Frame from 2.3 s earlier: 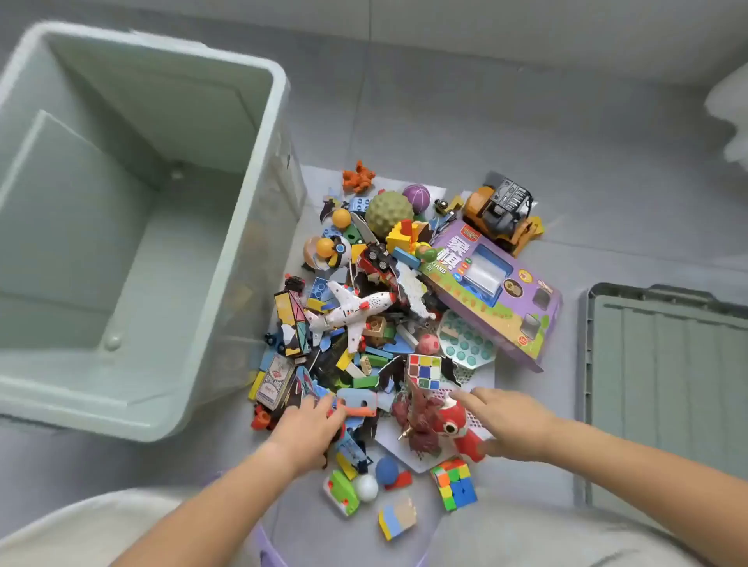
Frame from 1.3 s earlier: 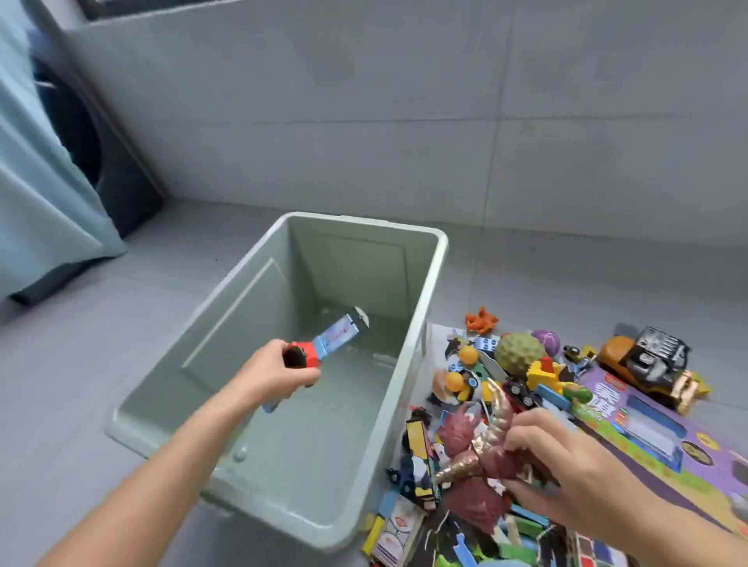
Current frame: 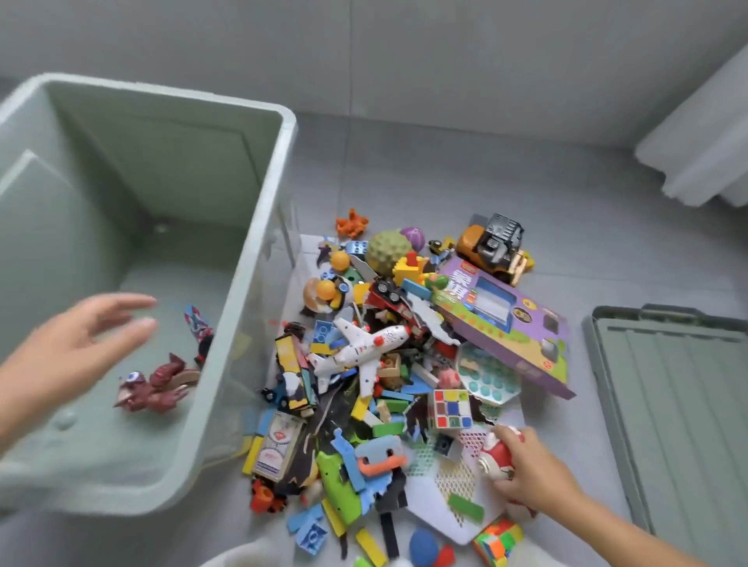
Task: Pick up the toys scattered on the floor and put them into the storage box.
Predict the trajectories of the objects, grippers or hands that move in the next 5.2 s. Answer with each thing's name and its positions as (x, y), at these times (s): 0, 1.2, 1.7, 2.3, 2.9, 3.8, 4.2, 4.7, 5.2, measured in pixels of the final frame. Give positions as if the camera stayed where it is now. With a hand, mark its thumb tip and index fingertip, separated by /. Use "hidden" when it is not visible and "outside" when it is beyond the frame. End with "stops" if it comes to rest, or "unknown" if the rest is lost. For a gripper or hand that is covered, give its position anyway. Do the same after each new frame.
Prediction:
red and white animal toy: (499, 456) (222, 371) (222, 371) (222, 371) (222, 371) (222, 371) (222, 371) (222, 371) hidden
flat blue and white shark piece: (428, 316) (428, 316) (417, 295) (169, 320) (208, 307) stops
white toy airplane: (363, 350) (363, 350) (363, 350) (363, 350) (354, 358) (306, 346) (350, 319) (155, 307) (196, 324)
left hand: (141, 329)/(142, 309) (206, 365)/(219, 365) (239, 373)/(234, 361) (240, 367)/(223, 359) (238, 364)/(234, 362) (239, 360)/(226, 359) (238, 363)/(226, 366) (238, 365)/(221, 358) (241, 361)/(226, 358)
right hand: (486, 482)/(487, 431) (436, 328)/(457, 284) (433, 299)/(437, 304) (162, 269)/(147, 236) (376, 361)/(361, 330) (294, 369)/(303, 316) (342, 295)/(351, 283) (172, 302)/(176, 270) (291, 236)/(302, 236)

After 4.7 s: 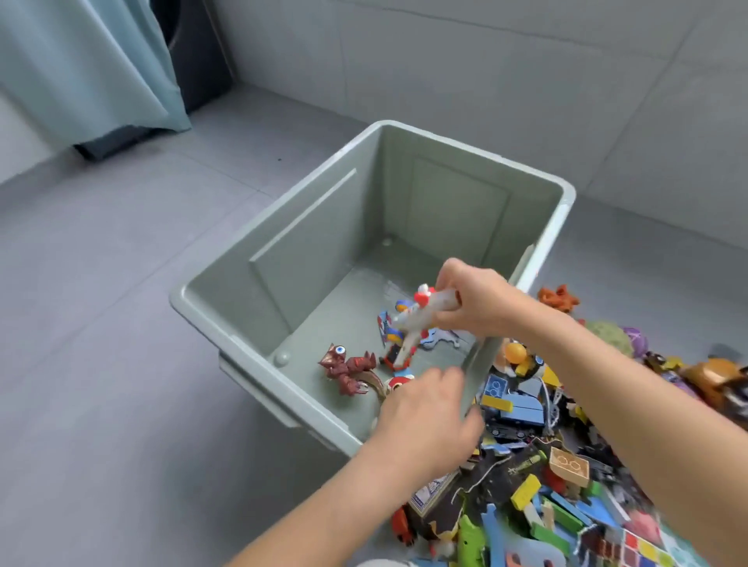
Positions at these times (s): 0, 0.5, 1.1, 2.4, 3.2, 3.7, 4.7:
white toy airplane: (418, 316) (426, 336) stops
pink and teal panda cardboard piece: hidden hidden (513, 389) (356, 394) stops
toy revolver with green grip: (479, 509) (479, 509) (479, 509) (479, 509) (527, 471) (644, 200) (398, 356)
right hand: (431, 317)/(440, 292) (556, 302)/(563, 305) (524, 407)/(528, 403) (525, 529)/(504, 447) (569, 446)/(558, 414) outside outside/(440, 513)

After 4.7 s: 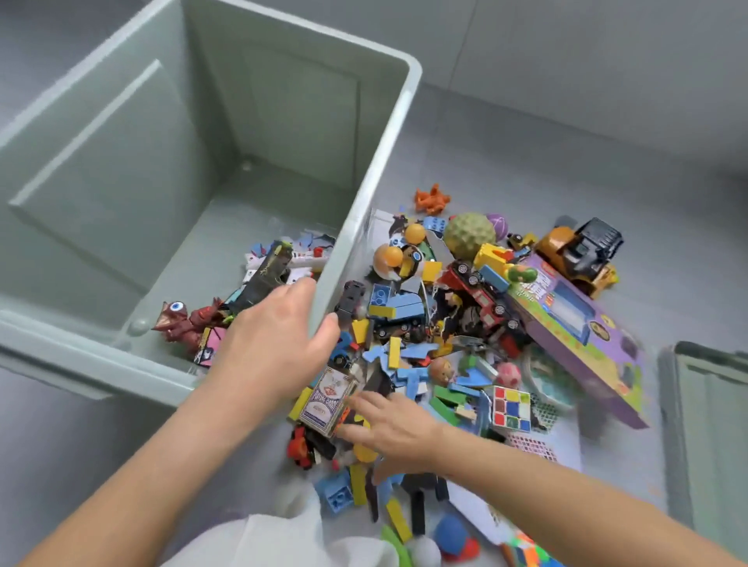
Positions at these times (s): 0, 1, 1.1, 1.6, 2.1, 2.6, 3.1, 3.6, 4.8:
clear playing card box: (327, 400) (408, 290) (422, 239) (248, 268) (227, 250) stops
long flat gray cardboard piece: hidden (446, 324) (470, 273) (263, 255) (250, 282) (237, 309) (223, 337) stops
gray-blue toy with orange handle: (427, 434) (427, 434) (427, 434) (427, 434) (427, 434) (429, 408) (203, 179) hidden hidden
small brown egg-shaped toy: (441, 371) (441, 371) (441, 371) (441, 371) (441, 371) (441, 371) (441, 371) (441, 371) (426, 362)
left hand: (336, 304)/(319, 295) (336, 304)/(318, 306) (337, 304)/(318, 305) (330, 307)/(313, 295) (335, 304)/(322, 291) (333, 306)/(320, 304) (333, 306)/(317, 303) (349, 314)/(332, 269) (433, 367)/(442, 361)
right hand: (374, 480)/(342, 425) (414, 285)/(424, 235) (431, 228)/(439, 193) (247, 215)/(243, 215) (420, 391)/(427, 345) (429, 414)/(417, 392) (237, 230)/(257, 201) (483, 328)/(484, 293) (499, 406)/(498, 377)

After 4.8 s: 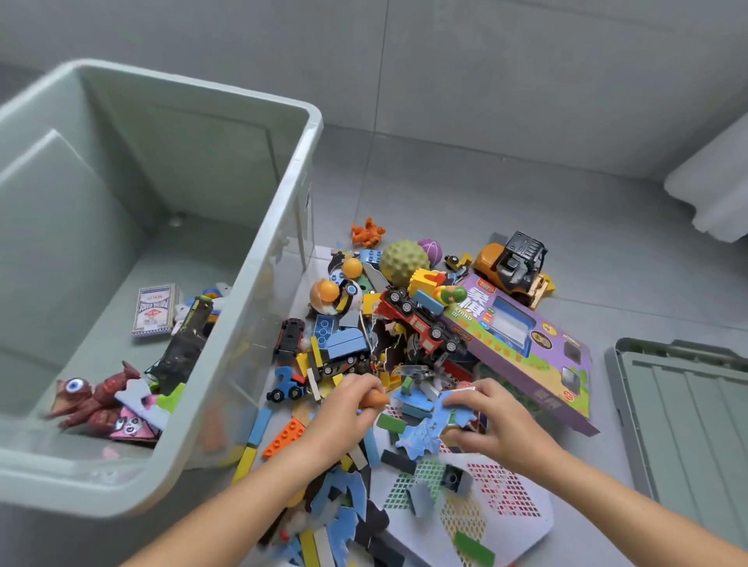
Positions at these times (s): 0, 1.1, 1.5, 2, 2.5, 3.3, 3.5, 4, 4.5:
bright stickerless puzzle cube: outside outside outside outside (391, 490) (149, 330) (187, 355) hidden hidden
small brown egg-shaped toy: (374, 399) (206, 363) (139, 349) stops
green and white toy with red dots: hidden outside outside outside (349, 517) (110, 294) (119, 365) (75, 404) (75, 404)
yellow, blue and tan block stack: hidden outside outside outside outside (136, 252) (179, 313) (135, 309) (135, 309)
left hand: (377, 404)/(385, 395) (362, 504)/(376, 423) outside outside (331, 547)/(367, 521) (89, 309)/(81, 273) (107, 290)/(84, 254) (323, 550)/(345, 498) outside
right hand: (442, 435)/(439, 405) (415, 430)/(401, 375) outside/(471, 566) outside outside (95, 269)/(129, 264) (123, 256)/(154, 216) (371, 545)/(355, 479) outside

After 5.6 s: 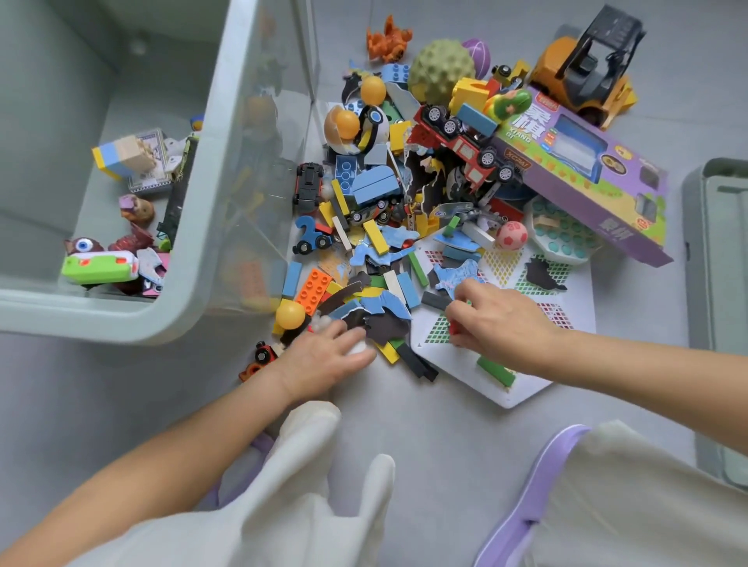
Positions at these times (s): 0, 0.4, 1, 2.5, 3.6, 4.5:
white ball: (356, 347) (356, 324) (40, 15) (59, 248) stops
blue ball: hidden hidden (415, 163) (135, 230) stops
red domino block: (455, 329) (436, 349) (394, 140) (164, 292) stops
light blue square brick: hidden hidden (142, 207) (140, 281) stops
small red-orange toy vehicle: (258, 361) (258, 361) (258, 361) (305, 347) (332, 305) (87, 179)
bunch of dominoes and dark cardboard pieces: hidden hidden hidden (356, 289) (375, 265) (139, 171)
left hand: (330, 356)/(362, 351) (363, 327)/(366, 309) unknown
right hand: (456, 333)/(461, 316) (424, 345)/(413, 325) (334, 169)/(325, 111) (378, 340)/(328, 293) (375, 285)/(369, 267) (115, 99)/(68, 20)

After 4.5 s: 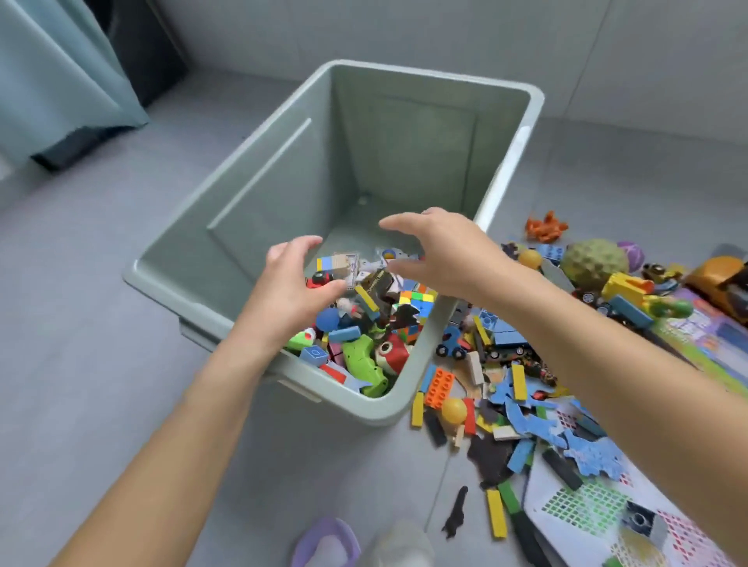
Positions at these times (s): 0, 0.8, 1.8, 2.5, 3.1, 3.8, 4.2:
small red-orange toy vehicle: (319, 281) (356, 288) stops
bunch of blue dominoes and flat pieces: hidden (476, 458) (485, 428) (509, 409) (501, 440) (484, 411) (534, 365)
blue sea animal cutout with small blocks: (594, 455) (594, 455) (594, 455) (556, 438) (559, 432) (567, 426) (615, 302)
left hand: (345, 279)/(323, 234) (442, 536)/(492, 512) (476, 467)/(491, 406) (498, 435)/(520, 418) (515, 476)/(520, 424) (493, 431)/(494, 409) (566, 375)/(562, 355)
right hand: (390, 259)/(381, 216) outside/(604, 559) (596, 473)/(609, 428) (544, 461)/(550, 418) (555, 463)/(560, 422) (565, 454)/(558, 412) (581, 340)/(589, 291)

